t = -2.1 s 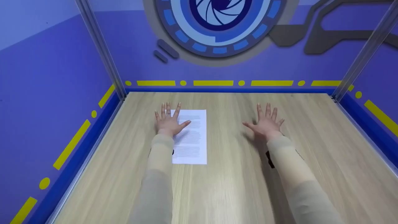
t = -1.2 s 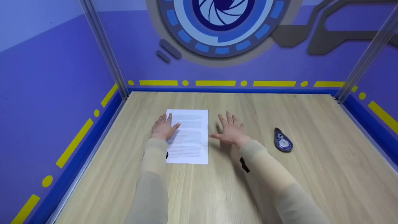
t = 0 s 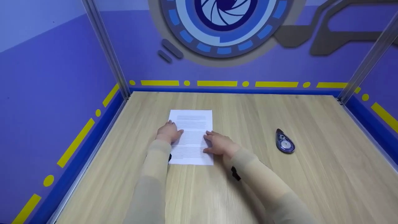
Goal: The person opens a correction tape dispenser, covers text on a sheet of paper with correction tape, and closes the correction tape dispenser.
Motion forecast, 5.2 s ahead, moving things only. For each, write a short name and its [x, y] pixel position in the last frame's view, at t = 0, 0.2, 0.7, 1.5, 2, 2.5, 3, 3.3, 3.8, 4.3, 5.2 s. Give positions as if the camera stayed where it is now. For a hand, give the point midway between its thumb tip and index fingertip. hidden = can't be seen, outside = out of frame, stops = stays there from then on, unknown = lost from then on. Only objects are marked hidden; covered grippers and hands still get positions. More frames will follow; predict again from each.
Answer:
printed sheet of paper: [191, 136] [195, 137] [205, 138] [224, 143] [227, 144] [233, 145] stops
left hand: [181, 130] [184, 130] [197, 134] [211, 145] [214, 147] [221, 151] unknown
right hand: [206, 145] [210, 146] [224, 148] [243, 154] [246, 155] [252, 156] [253, 156] [255, 143] [277, 133] [283, 139] [284, 143]

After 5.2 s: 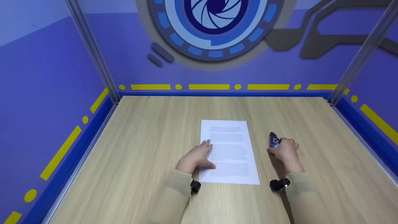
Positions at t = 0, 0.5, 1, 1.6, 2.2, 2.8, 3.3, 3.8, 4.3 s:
blue correction tape dispenser: [275, 142] [273, 141] [268, 138] [259, 138] [250, 140] [238, 144] [234, 147] stops
small dark dispenser cap: [272, 134] [269, 133] [262, 130] [252, 128] [240, 132] [226, 136] [222, 140] stops
left hand: [215, 158] [216, 158] [216, 158] [217, 155] [220, 144] [223, 140] [225, 141] stops
right hand: [277, 147] [275, 145] [269, 142] [261, 141] [251, 143] [239, 146] [233, 149] [232, 150] [232, 144]

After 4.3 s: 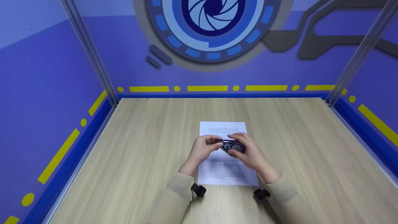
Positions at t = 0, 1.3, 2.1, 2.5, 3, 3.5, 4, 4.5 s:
small dark dispenser cap: [221, 142] [223, 142] [223, 142] [215, 139] [213, 137] [200, 134] [185, 131] [176, 133]
left hand: [224, 144] [225, 144] [224, 143] [218, 139] [215, 138] [202, 135] [187, 132] [178, 133]
right hand: [231, 146] [230, 149] [230, 148] [232, 146] [232, 147] [231, 148] [229, 150] [226, 153]

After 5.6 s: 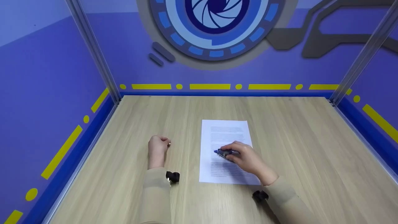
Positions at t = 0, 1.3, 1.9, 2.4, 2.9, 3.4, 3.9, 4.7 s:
blue correction tape dispenser: [226, 153] [227, 153] [227, 153] [227, 153] [228, 151] [221, 152] [217, 152] [217, 152]
left hand: [172, 144] [175, 134] [208, 146] [212, 154] [211, 157] stops

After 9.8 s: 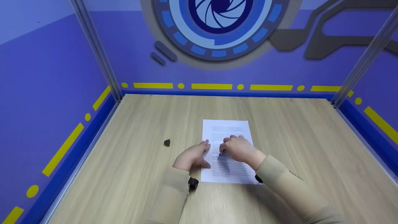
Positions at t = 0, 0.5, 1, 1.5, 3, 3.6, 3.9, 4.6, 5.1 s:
blue correction tape dispenser: [223, 152] [225, 152] [226, 152] [227, 152] [231, 152] [233, 152] [233, 152] [236, 152] [237, 152]
right hand: [226, 154] [227, 154] [228, 154] [230, 154] [234, 154] [235, 154] [236, 154] stops

